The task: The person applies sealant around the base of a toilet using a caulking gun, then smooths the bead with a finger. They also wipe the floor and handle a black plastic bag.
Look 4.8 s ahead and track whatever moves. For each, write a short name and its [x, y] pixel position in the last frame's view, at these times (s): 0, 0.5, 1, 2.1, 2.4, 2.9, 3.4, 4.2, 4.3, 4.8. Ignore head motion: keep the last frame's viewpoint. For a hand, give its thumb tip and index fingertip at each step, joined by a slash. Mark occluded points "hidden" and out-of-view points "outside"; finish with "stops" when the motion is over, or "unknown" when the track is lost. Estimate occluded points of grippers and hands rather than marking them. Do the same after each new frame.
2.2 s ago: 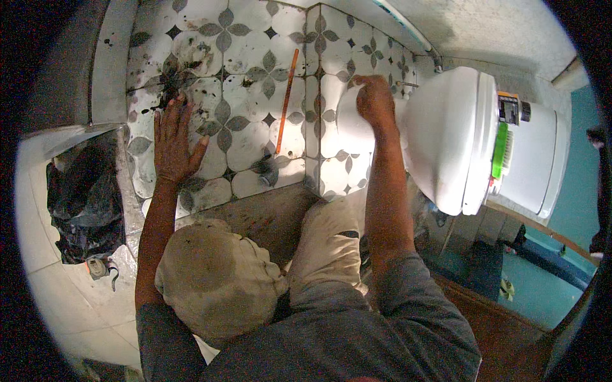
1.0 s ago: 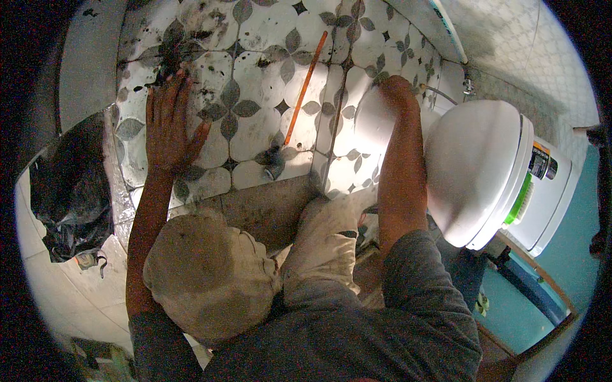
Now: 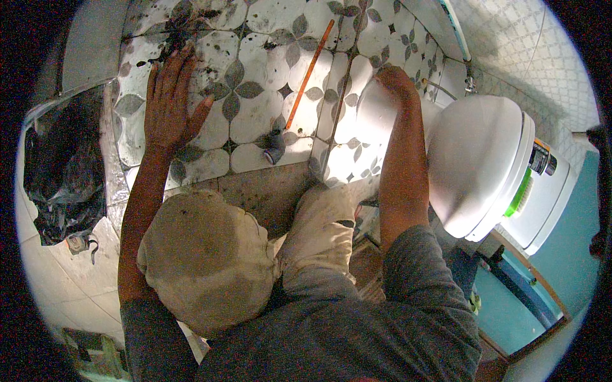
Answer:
right hand: [376, 75]/[380, 74] [370, 84]/[375, 78] [358, 99]/[362, 91] [375, 111]/[369, 93] [374, 100]/[371, 84] [366, 99]/[365, 87] [362, 122]/[356, 102] [363, 150]/[359, 135] [361, 160]/[355, 146] [319, 199]/[309, 179]

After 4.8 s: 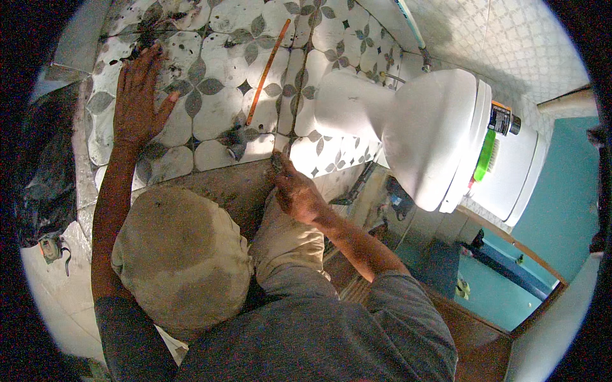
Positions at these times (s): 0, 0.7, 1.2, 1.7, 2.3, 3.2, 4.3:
left hand: [173, 88]/[162, 51] [175, 88]/[162, 51] [174, 89]/[163, 52] [175, 89]/[162, 51] [176, 89]/[164, 52] [178, 89]/[167, 51] [50, 259]/[34, 250]
right hand: [284, 194]/[272, 174] [330, 135]/[330, 112] [331, 138]/[326, 126] [291, 194]/[286, 185] [317, 157]/[316, 132] [337, 163]/[331, 153] [283, 202]/[288, 171]

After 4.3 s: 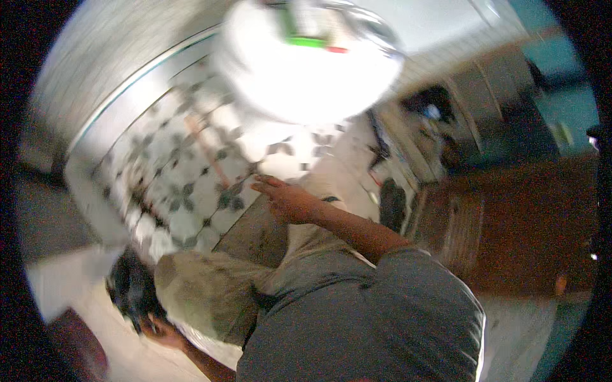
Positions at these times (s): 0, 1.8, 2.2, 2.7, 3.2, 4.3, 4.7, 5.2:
brown cloth rag: hidden [443, 147] [443, 147] [443, 147] [453, 164] [421, 213] [320, 244] [290, 239]
left hand: [151, 315]/[139, 315] [447, 79]/[479, 69] [449, 66]/[475, 57] unknown
right hand: [277, 203]/[261, 182] [434, 189]/[444, 184] [442, 170]/[457, 172] [446, 144]/[463, 143] [466, 155]/[479, 150] [484, 227]/[503, 168] [300, 228]/[291, 169] [260, 223]/[249, 178]

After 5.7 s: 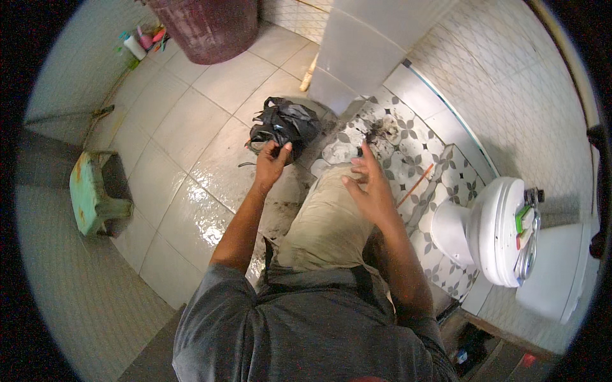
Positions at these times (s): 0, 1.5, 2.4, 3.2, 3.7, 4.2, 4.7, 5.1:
black plastic bag: [284, 128] [277, 109] [327, 129] [314, 140] [312, 142] [303, 147] [272, 131] [242, 117]
left hand: [289, 145]/[284, 152] [295, 64]/[289, 82] [341, 125]/[340, 81] [312, 130]/[327, 118] [307, 132]/[319, 126] [303, 134]/[311, 129] [263, 111]/[259, 106] [238, 102]/[231, 102]
right hand: [346, 180]/[366, 143] [351, 174]/[365, 137] [344, 126]/[347, 133] [331, 125]/[316, 127] [317, 131]/[313, 131] [313, 137]/[318, 139] [398, 186]/[415, 171] [390, 254]/[395, 249]

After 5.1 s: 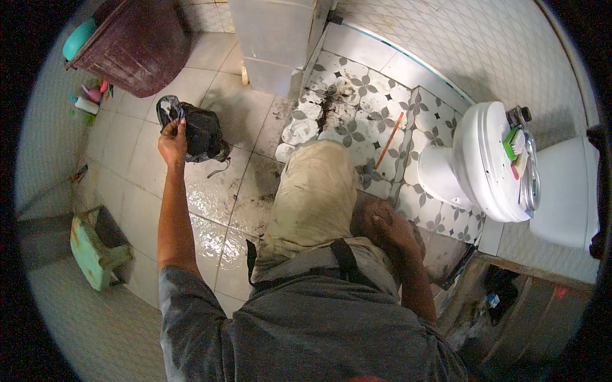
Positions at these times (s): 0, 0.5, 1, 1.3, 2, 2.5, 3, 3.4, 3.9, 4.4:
brown cloth rag: [373, 222] [381, 219] [417, 229] [408, 242] [401, 251] [396, 233] [363, 224] [356, 225] [357, 225] [396, 245]
left hand: [183, 120]/[178, 122] [192, 130]/[174, 126] [416, 245]/[404, 208] [411, 234]/[399, 233] [409, 240]/[416, 228] [397, 244]/[393, 234] [384, 247]/[383, 238] [378, 245]/[380, 236] [372, 240]/[375, 229] [377, 231]/[370, 230]
right hand: [377, 219]/[383, 211] [399, 228]/[402, 226] [431, 237]/[435, 237] [419, 250]/[421, 238] [412, 241]/[417, 237] [377, 154]/[379, 140] [311, 90]/[318, 77] [309, 95]/[318, 79] [324, 97]/[324, 86] [384, 205]/[383, 198]

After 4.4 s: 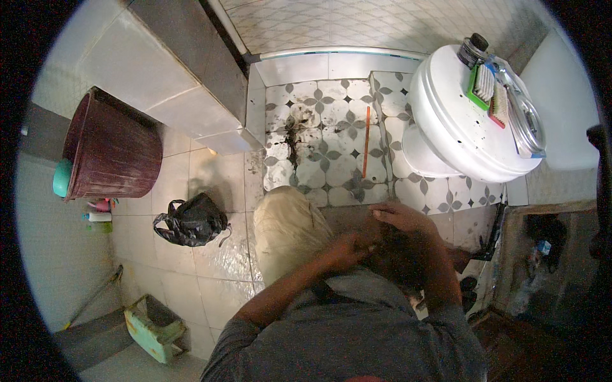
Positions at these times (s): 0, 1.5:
left hand: [373, 248]/[370, 246] [297, 170]/[275, 140]
right hand: [373, 218]/[374, 208] [395, 231]/[399, 227]

